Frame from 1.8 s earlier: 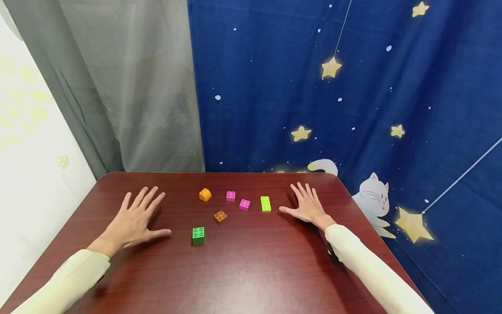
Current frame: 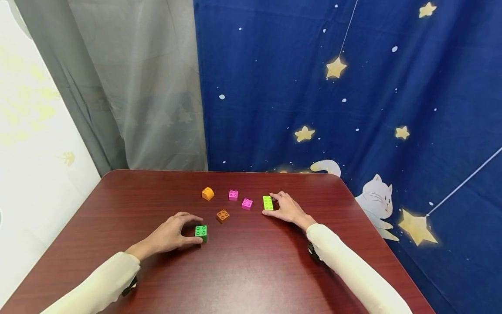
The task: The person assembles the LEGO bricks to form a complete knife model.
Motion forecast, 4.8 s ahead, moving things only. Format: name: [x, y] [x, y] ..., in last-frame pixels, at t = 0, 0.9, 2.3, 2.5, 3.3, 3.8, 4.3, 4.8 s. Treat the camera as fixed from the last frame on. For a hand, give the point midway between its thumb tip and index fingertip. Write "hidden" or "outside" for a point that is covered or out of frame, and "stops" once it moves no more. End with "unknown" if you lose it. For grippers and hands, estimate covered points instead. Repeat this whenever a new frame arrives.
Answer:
lime green long LEGO brick: [268, 203] [267, 201] [256, 207] [249, 209] [221, 221] [209, 227] [203, 228] [203, 228]
right hand: [262, 203] [261, 202] [248, 208] [242, 210] [213, 223] [201, 228] [195, 231] [195, 231]

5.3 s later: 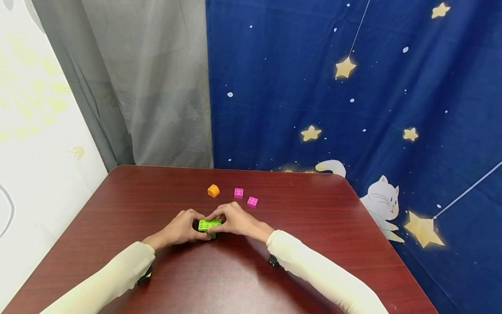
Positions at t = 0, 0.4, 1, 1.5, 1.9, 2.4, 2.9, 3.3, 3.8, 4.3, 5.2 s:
brown square LEGO brick: [229, 213] [229, 213] [229, 213] [229, 213] [229, 213] [229, 211] [228, 213] [228, 211] [215, 217] [212, 221] [210, 221]
right hand: [202, 227] [202, 227] [202, 228] [206, 224] [216, 221] [222, 212] [221, 216] [219, 214] [207, 220] [203, 224] [202, 225]

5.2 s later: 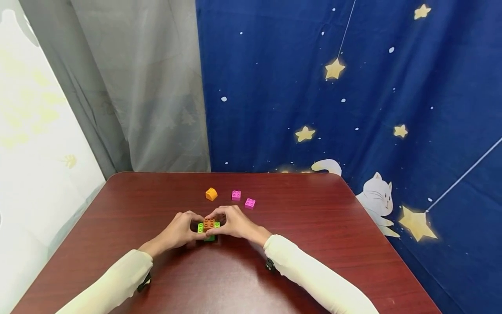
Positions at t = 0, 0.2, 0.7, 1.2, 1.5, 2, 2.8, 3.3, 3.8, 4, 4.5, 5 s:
pink square LEGO brick: [250, 203] [250, 203] [250, 203] [250, 203] [250, 203] [250, 203] [250, 203] [247, 205] [237, 208] [231, 210] [218, 214] [209, 220]
right hand: [201, 227] [201, 228] [203, 225] [204, 225] [219, 214] [239, 202] [243, 205] [239, 206] [230, 209] [224, 211] [210, 217] [202, 222]

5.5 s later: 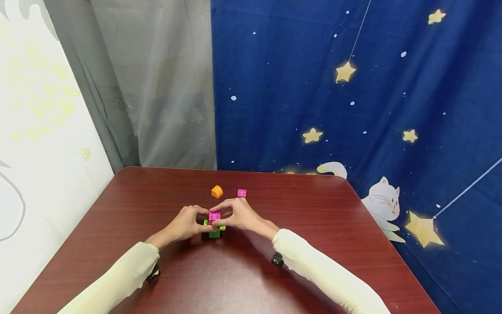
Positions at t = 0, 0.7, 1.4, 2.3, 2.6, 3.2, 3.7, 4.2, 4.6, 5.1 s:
left hand: [211, 225] [210, 224] [213, 214] [213, 219] stops
right hand: [207, 219] [207, 219] [211, 215] [210, 220] [217, 216] [235, 201] [239, 194] [234, 195] [234, 198] [234, 205]

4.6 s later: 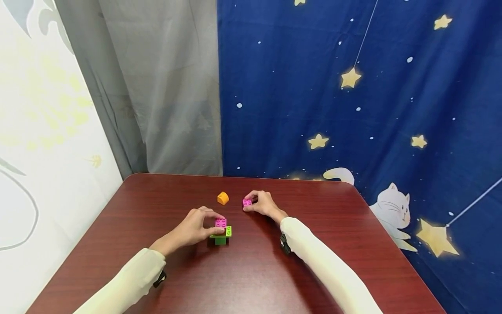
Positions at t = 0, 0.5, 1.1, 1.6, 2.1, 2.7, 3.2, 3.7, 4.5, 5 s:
pink square LEGO brick: [247, 204] [247, 210] [247, 212] [245, 211] [237, 214] [227, 219] [221, 220] stops
right hand: [239, 205] [240, 212] [240, 214] [238, 213] [229, 217] [219, 222] [213, 223] [213, 223] [216, 222] [218, 222]

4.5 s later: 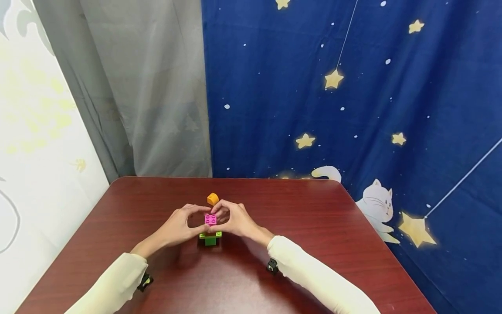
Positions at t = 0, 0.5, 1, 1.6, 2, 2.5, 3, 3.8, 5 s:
orange curved LEGO brick: [213, 199] [213, 199] [213, 199] [213, 199] [213, 199] [213, 199] [213, 199] [214, 200] [234, 212]
right hand: [205, 223] [208, 223] [207, 223] [209, 222] [213, 217] [216, 204] [211, 200] [209, 200] [229, 212]

